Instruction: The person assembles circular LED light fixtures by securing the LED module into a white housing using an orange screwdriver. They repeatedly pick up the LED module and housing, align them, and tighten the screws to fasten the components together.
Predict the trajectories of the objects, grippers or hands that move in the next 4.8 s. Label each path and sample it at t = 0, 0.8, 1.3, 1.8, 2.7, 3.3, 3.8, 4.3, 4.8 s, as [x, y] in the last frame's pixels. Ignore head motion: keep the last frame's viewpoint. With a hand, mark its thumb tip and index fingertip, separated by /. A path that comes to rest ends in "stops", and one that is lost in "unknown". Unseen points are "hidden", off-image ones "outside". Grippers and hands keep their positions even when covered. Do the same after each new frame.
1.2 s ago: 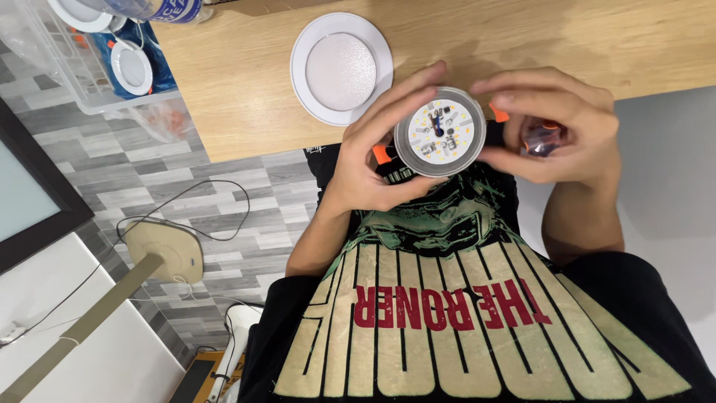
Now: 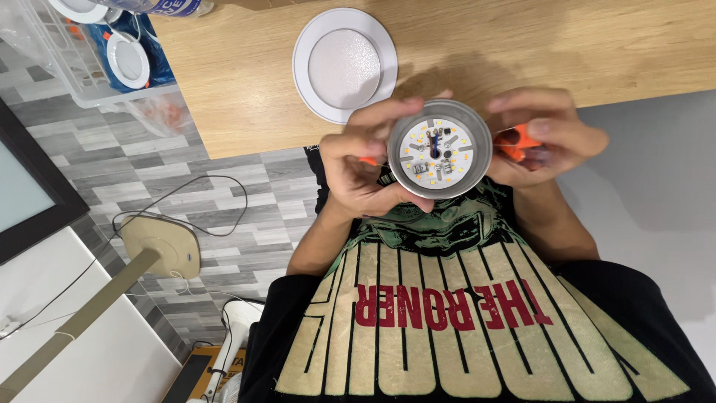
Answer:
round metal LED module with orange clips: [439, 149] [441, 153] [434, 131] [424, 142] [359, 98] [368, 97] [359, 96] [360, 93] [349, 89]
orange-handled screwdriver: [521, 146] [528, 157] [513, 123] [492, 131] [605, 126] [589, 126] [573, 140] [574, 133] [557, 140]
left hand: [431, 211]/[382, 152] [423, 203]/[380, 154] [411, 163]/[378, 150] [411, 180]/[372, 146] [369, 145]/[334, 141] [378, 146]/[344, 139] [379, 142]/[349, 138] [381, 140]/[349, 135] [368, 135]/[330, 135]
right hand: [482, 161]/[540, 135] [477, 184]/[534, 139] [465, 130]/[484, 124] [463, 147]/[468, 98] outside/[702, 76] outside/[636, 103] [682, 168]/[626, 88] [692, 159]/[673, 84] [663, 170]/[675, 104]

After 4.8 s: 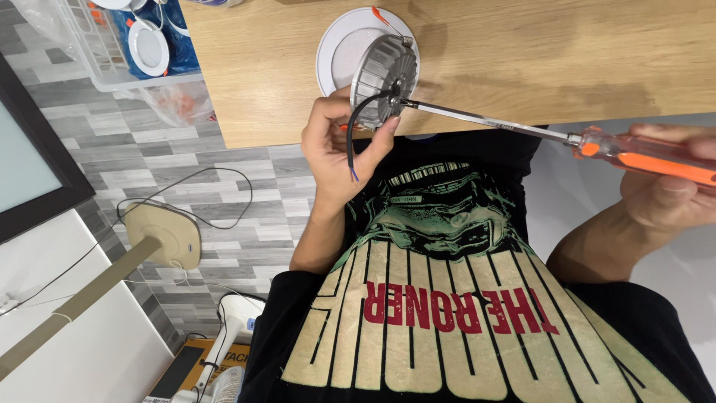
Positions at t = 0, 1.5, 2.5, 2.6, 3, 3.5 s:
round metal LED module with orange clips: [384, 82] [391, 81] [419, 83] [429, 83] [492, 114] [491, 147]
orange-handled screwdriver: [593, 144] [588, 148] [615, 140] [617, 140] [626, 137] [583, 163]
left hand: [398, 129]/[360, 127] [404, 129]/[373, 122] [425, 130]/[406, 129] [432, 128]/[423, 137] [469, 142]/[476, 156] [466, 170]/[474, 171]
right hand: [707, 180]/outside [682, 184]/[712, 117] unknown

